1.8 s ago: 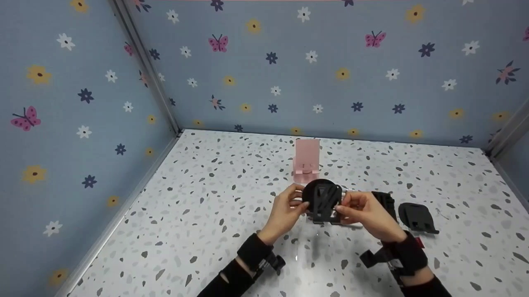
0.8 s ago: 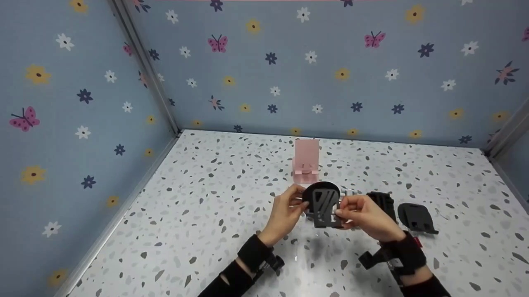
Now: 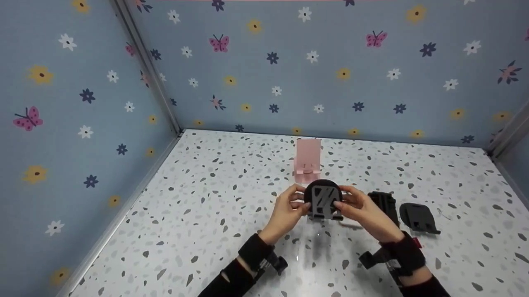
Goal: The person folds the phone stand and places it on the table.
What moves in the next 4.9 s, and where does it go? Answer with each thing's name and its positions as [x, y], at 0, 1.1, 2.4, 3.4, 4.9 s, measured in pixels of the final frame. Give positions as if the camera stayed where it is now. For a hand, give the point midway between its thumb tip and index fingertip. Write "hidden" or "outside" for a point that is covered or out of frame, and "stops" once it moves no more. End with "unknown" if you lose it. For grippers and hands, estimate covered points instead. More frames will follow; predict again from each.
round black phone stand: [323, 199] [325, 202] [325, 205] [314, 198] [286, 201]
left hand: [304, 196] [312, 197] [313, 201] [301, 193] [275, 194]

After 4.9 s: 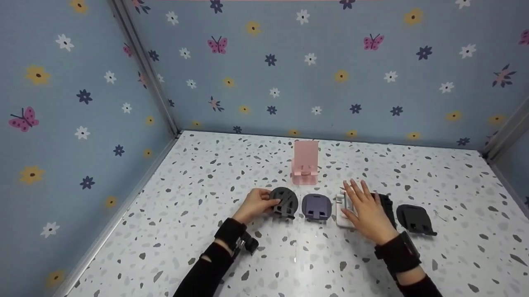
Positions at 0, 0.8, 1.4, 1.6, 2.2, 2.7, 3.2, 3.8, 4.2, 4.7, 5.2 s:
pink phone stand: [305, 163] [305, 163] [305, 163] [305, 163] [305, 163] [305, 163] [305, 163] [306, 162] [305, 163] [308, 166] [314, 156]
left hand: [273, 195] [267, 201] [272, 189] [280, 185] [296, 186] [293, 177] [288, 161] [290, 153] [290, 157] [295, 159] [301, 149]

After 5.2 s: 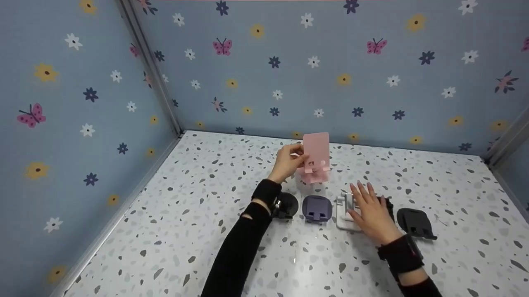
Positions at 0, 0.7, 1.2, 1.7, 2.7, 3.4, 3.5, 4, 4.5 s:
pink phone stand: [316, 158] [321, 173] [323, 192] stops
left hand: [303, 151] [306, 164] [308, 183] [309, 184] [309, 187] [309, 188] [309, 188] [308, 191] [310, 193]
right hand: [345, 194] [336, 190] [327, 198] [325, 203] [326, 201] [329, 200] [330, 199] [330, 197] [334, 194]

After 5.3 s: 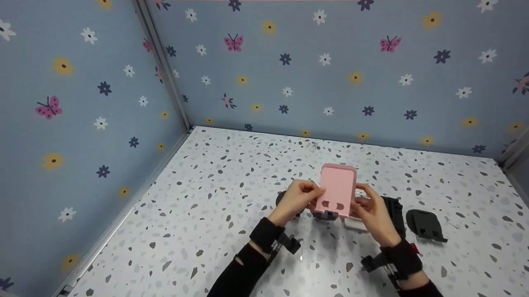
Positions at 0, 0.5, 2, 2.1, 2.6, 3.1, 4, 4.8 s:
pink phone stand: [336, 191] [340, 187] [342, 186] [342, 186] [341, 187] [339, 188] [314, 180] [262, 191]
left hand: [319, 191] [323, 180] [327, 185] [327, 185] [326, 188] [325, 187] [299, 175] [249, 185]

